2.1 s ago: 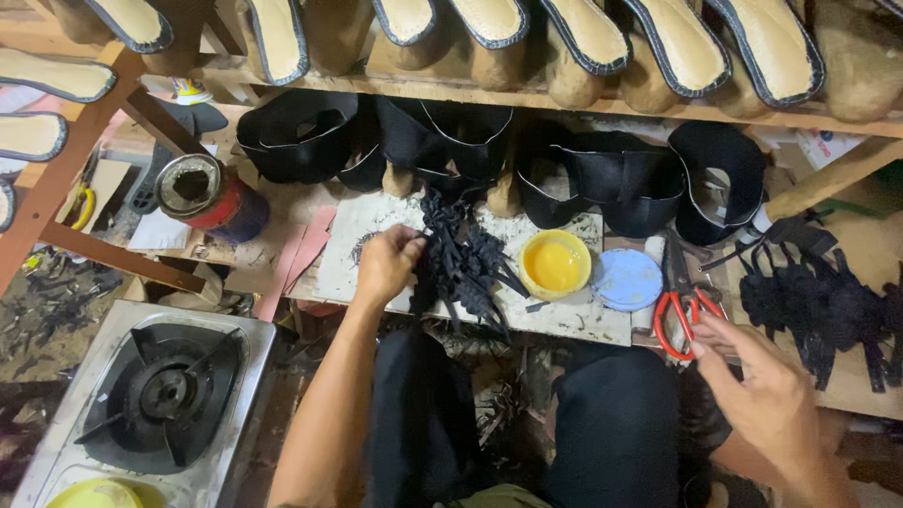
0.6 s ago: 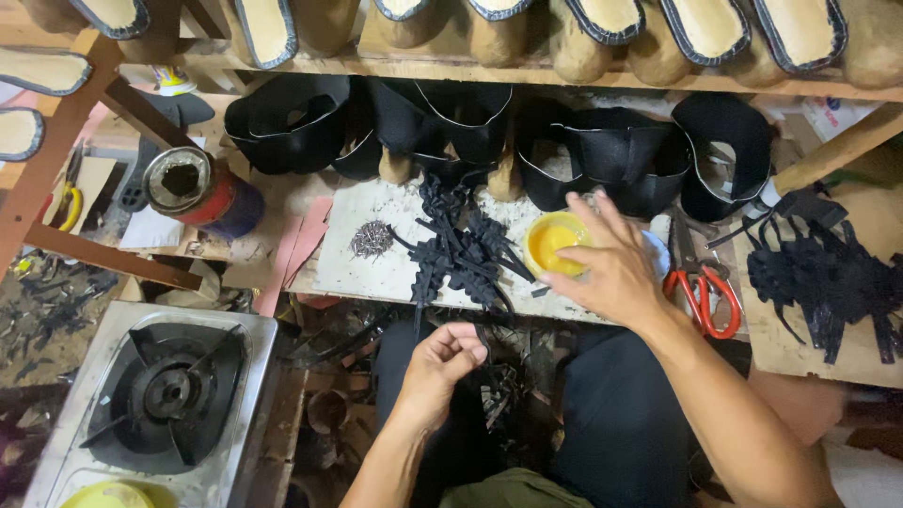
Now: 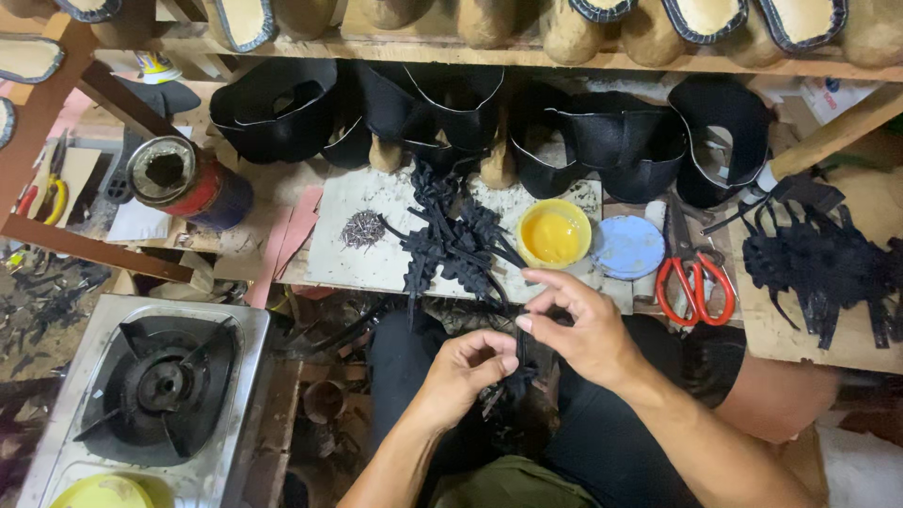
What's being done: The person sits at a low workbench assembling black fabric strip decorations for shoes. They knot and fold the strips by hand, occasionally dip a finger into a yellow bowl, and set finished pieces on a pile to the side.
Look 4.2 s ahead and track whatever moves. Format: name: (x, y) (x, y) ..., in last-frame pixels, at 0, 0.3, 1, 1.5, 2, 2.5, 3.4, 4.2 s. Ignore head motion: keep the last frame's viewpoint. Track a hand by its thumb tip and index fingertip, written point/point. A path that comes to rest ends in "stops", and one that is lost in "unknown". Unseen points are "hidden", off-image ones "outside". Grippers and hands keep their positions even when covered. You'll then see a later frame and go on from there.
black ruffled fabric strip: (516, 384) (508, 383) (503, 396) (501, 409) (498, 376) (493, 323) (478, 293) (491, 300)
left hand: (513, 363)/(516, 350) (510, 354)/(512, 338) (495, 353)/(501, 326) (505, 376)/(513, 329) (489, 344)/(484, 308) (500, 358)/(491, 370) (489, 319)/(491, 319) (503, 331)/(512, 322)
right hand: (524, 323)/(522, 275) (524, 319)/(523, 277) (529, 358)/(505, 332) (543, 338)/(517, 311) (513, 360)/(524, 295) (531, 289)/(541, 257) (535, 363)/(505, 341) (537, 340)/(542, 291)

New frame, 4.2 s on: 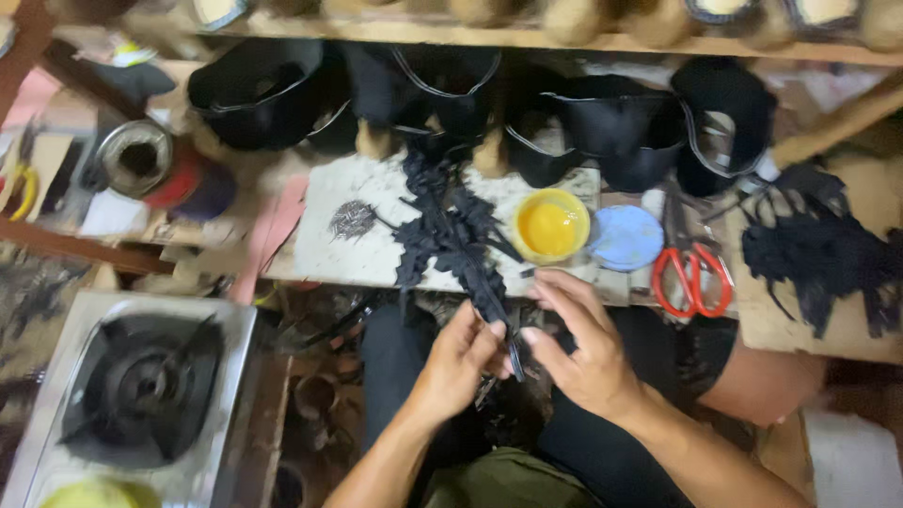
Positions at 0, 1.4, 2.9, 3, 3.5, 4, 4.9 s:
black ruffled fabric strip: hidden (424, 225) (484, 287) (484, 285) (488, 303) (515, 312) (460, 388)
left hand: (498, 324)/(507, 315) (426, 210)/(412, 214) (460, 310)/(464, 305) (465, 309)/(470, 303) (407, 283)/(410, 278) (441, 261)/(420, 221) (467, 327)/(477, 314)
right hand: (533, 335)/(538, 286) (779, 290)/(802, 267) (503, 315)/(522, 244) (504, 315)/(520, 248) (504, 336)/(512, 273) (535, 352)/(542, 303) (535, 266)/(552, 238)

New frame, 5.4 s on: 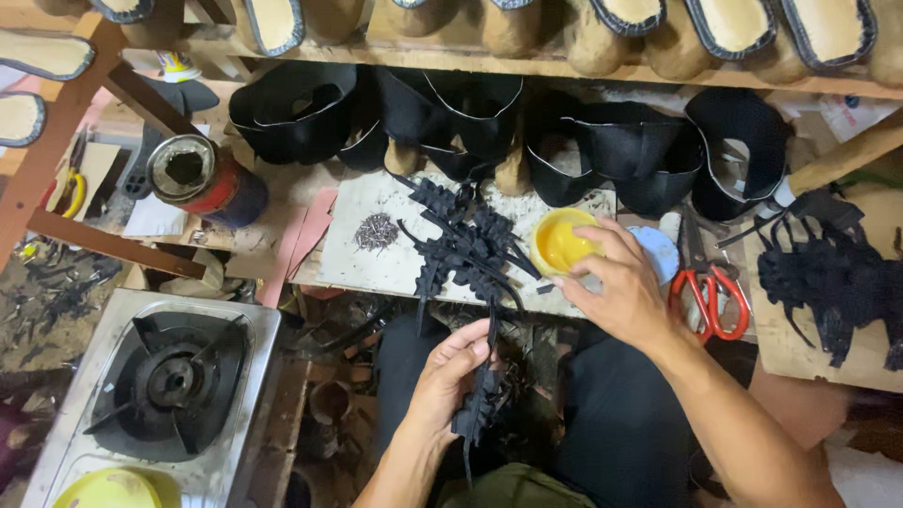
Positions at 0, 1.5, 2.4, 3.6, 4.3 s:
black ruffled fabric strip: (478, 405) (485, 427) (500, 317) (481, 293) (527, 330)
left hand: (485, 345)/(500, 323) (488, 373)/(506, 325) (508, 359)/(507, 368) (487, 318)/(500, 305) (540, 366)/(546, 361)
right hand: (555, 287)/(568, 273) (542, 344)/(534, 309) (534, 304)/(545, 257) (539, 382)/(523, 370) (540, 343)/(555, 293)

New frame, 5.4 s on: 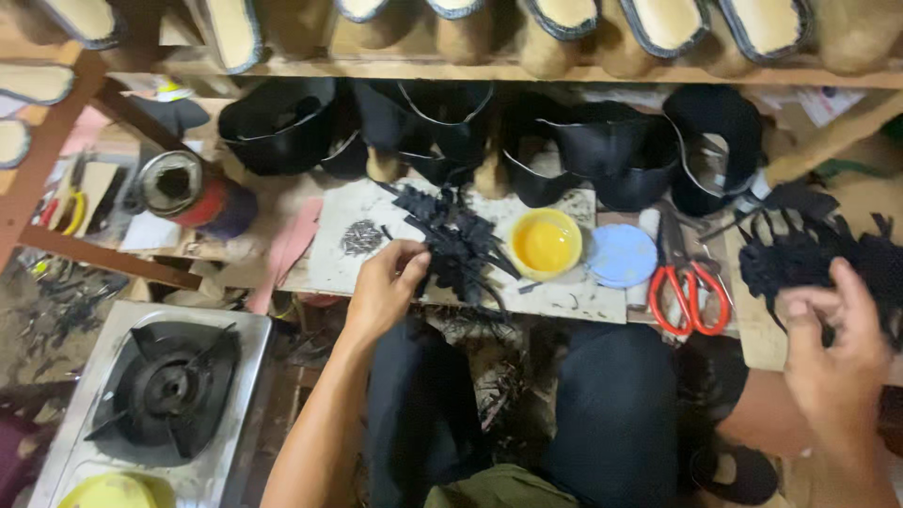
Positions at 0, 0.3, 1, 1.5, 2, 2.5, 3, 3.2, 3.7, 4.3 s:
black ruffled fabric strip: hidden (436, 209) (504, 329) (487, 356) (459, 398) (489, 405) (493, 417) (490, 425) (490, 390) (494, 325)
left hand: (425, 258)/(423, 254) (440, 214)/(430, 203) (529, 396)/(546, 372) (453, 324)/(464, 315) (466, 355)/(469, 347) (485, 357)/(494, 339) (484, 366)/(497, 336) (487, 375)/(503, 332) (475, 353)/(470, 314) (499, 375)/(501, 377)
right hand: (792, 305)/(829, 275) (686, 323)/(712, 284) (530, 340)/(559, 267) (509, 370)/(511, 306) (532, 282)/(551, 256) (512, 372)/(495, 334) (520, 356)/(494, 337) (524, 350)/(497, 328) (491, 393)/(506, 318) (514, 315)/(521, 266)

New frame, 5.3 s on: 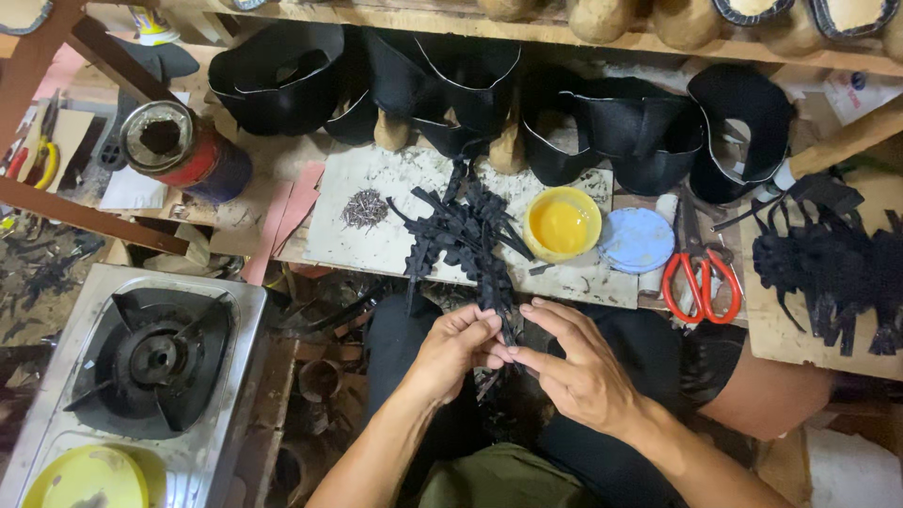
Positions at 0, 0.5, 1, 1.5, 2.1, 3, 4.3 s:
black ruffled fabric strip: (494, 286) (488, 279) (495, 284) (492, 279) (790, 249) hidden hidden
left hand: (495, 317)/(499, 327) (490, 308)/(497, 314) (501, 314)/(505, 323) (499, 309)/(503, 321) (514, 356)/(519, 337) (443, 214)/(454, 217) (419, 194)/(423, 178)
right hand: (536, 368)/(514, 350) (552, 369)/(532, 359) (545, 369)/(518, 344) (557, 358)/(545, 331) (760, 291)/(848, 251) (746, 309)/(775, 275) (622, 338)/(631, 300)

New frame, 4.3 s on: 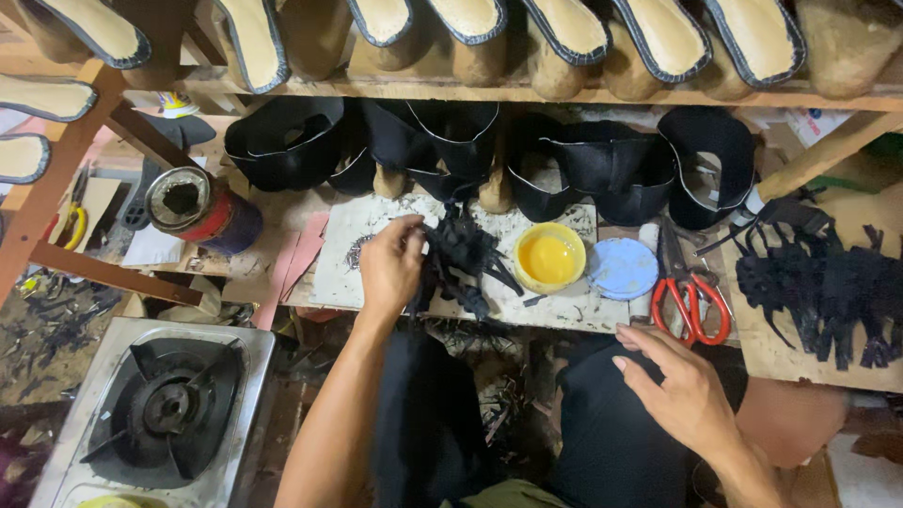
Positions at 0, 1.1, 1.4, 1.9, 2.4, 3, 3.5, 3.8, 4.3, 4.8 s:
black ruffled fabric strip: (430, 261) (473, 413) (483, 424) (491, 436) (473, 448) (501, 371) (505, 351) (489, 337) (490, 320) (489, 314)
left hand: (417, 236)/(420, 221) (474, 362)/(475, 346) (491, 362)/(500, 344) (489, 370)/(502, 343) (477, 401)/(509, 353) (494, 374)/(487, 333) (512, 393)/(505, 405) (494, 367)/(495, 372) (493, 347)/(495, 356) (492, 345)/(494, 350)
right hand: (619, 364)/(624, 327) (544, 323)/(547, 316) (522, 377)/(508, 335) (529, 369)/(503, 345) (537, 357)/(511, 340) (514, 375)/(529, 304) (512, 349)/(514, 284) (547, 292)/(564, 280) (535, 394)/(505, 371) (545, 400)/(519, 383)

